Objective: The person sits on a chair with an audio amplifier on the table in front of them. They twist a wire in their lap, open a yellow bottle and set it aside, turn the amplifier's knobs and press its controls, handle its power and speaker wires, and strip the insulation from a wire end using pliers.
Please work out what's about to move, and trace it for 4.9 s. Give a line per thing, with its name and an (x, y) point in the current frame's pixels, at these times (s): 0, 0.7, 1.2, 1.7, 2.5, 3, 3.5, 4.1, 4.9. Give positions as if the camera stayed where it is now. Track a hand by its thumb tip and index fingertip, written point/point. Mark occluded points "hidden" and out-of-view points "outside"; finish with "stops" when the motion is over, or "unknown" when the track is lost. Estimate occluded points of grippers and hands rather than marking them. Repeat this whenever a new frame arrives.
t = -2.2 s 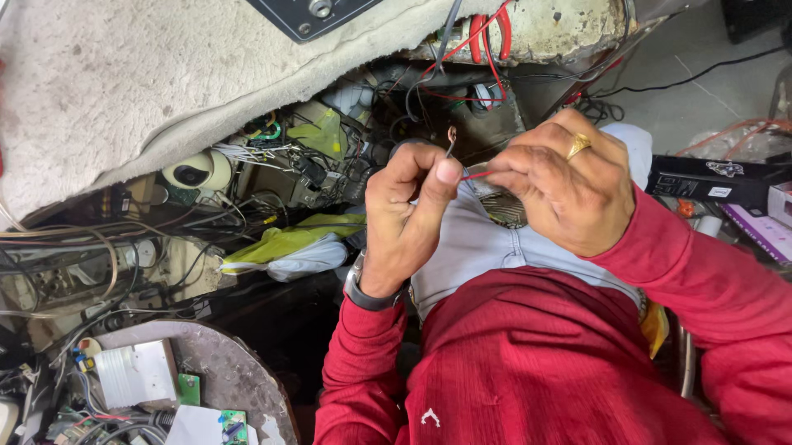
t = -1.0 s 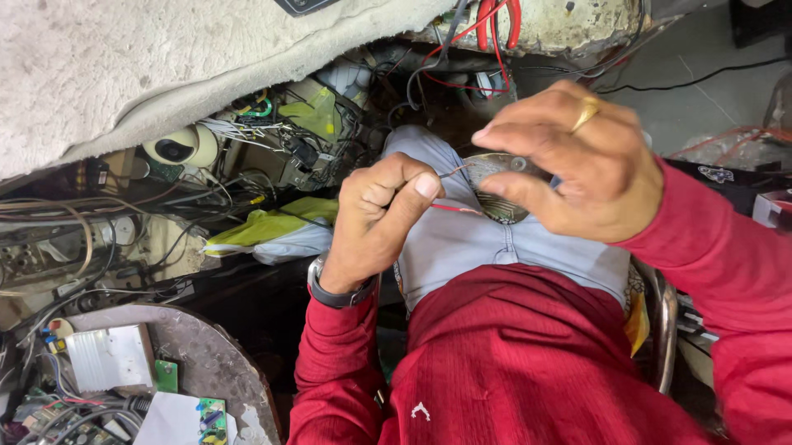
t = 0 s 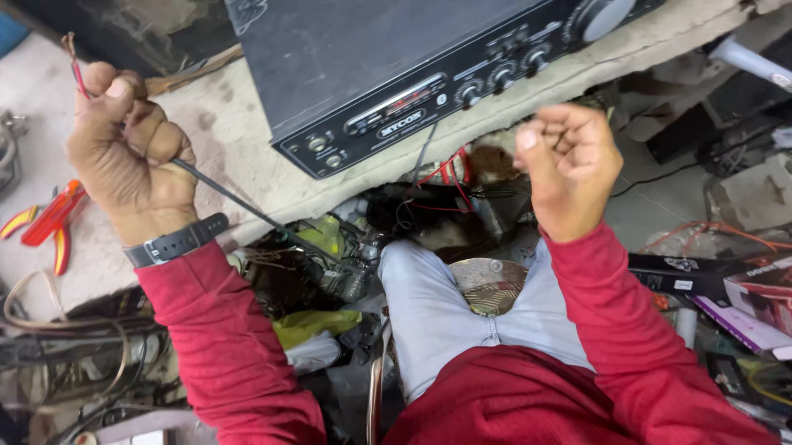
black cable with stripped red and black leads: (142, 136) (231, 72) (250, 83) (241, 175) (431, 412) (514, 293) (455, 218) (259, 177) (357, 25)
black Mycon audio amplifier: (415, 62) (424, 55) (419, 61) (426, 102) (603, 136) (649, 64) (659, 23) (649, 31) (585, 17)
left hand: (123, 91)/(93, 83) (203, 9)/(226, 1) (240, 29)/(250, 26) (228, 109)/(238, 132) (449, 388)/(469, 335) (532, 283)/(561, 245) (482, 234)/(489, 198) (236, 180)/(243, 169) (373, 6)/outside
right hand: (531, 133)/(551, 112) (610, 15)/(626, 38) (475, 161)/(469, 143) (533, 163)/(486, 146) outside/(761, 133) outside outside outside (440, 138)/(448, 129)

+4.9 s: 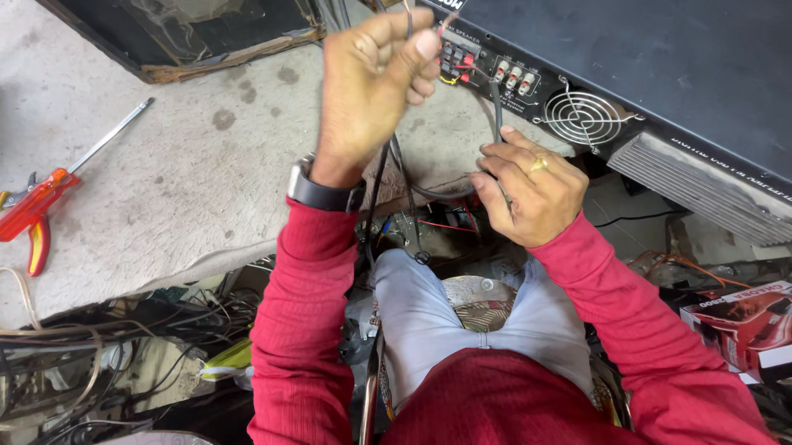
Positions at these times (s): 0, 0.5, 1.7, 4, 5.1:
black cable with stripped red and black leads: (411, 49) (417, 85) (451, 108) hidden (450, 299)
red and yellow pliers: (27, 222) (27, 222) (27, 222) (210, 223) (523, 342)
left hand: (433, 35)/(433, 24) (438, 84)/(438, 75) (488, 106)/(483, 92) (295, 141)/(302, 134) (469, 297)/(467, 290)
right hand: (475, 170)/(485, 163) (484, 96)/(505, 89) unknown

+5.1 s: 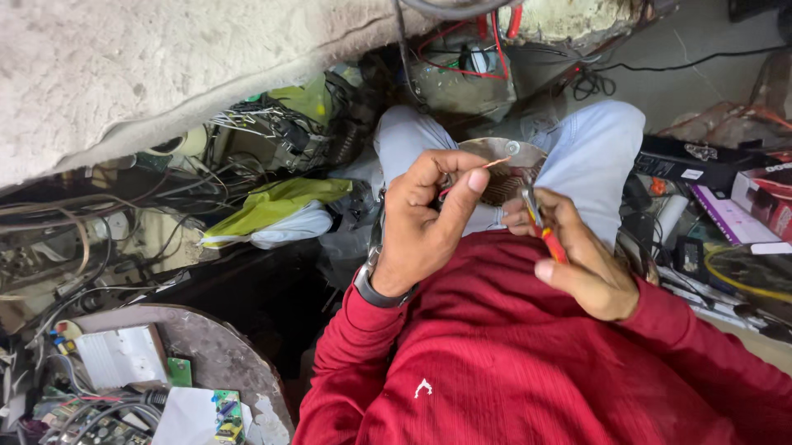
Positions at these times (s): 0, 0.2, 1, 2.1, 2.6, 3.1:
black cable with stripped red and black leads: (455, 177) (462, 179) (473, 177) (485, 178) (476, 148) (494, 148)
red and yellow pliers: (542, 225) (537, 223) (525, 212) (528, 211) (571, 184) (557, 189)
left hand: (480, 175)/(479, 165) (486, 172)/(484, 167) (505, 166)/(505, 168) (506, 179)/(502, 178) (496, 155)/(498, 148) (504, 155)/(505, 133)
right hand: (542, 276)/(521, 199) (525, 261)/(522, 172) (515, 254)/(514, 212) (537, 263)/(500, 198) (554, 236)/(545, 166) (551, 238)/(545, 149)

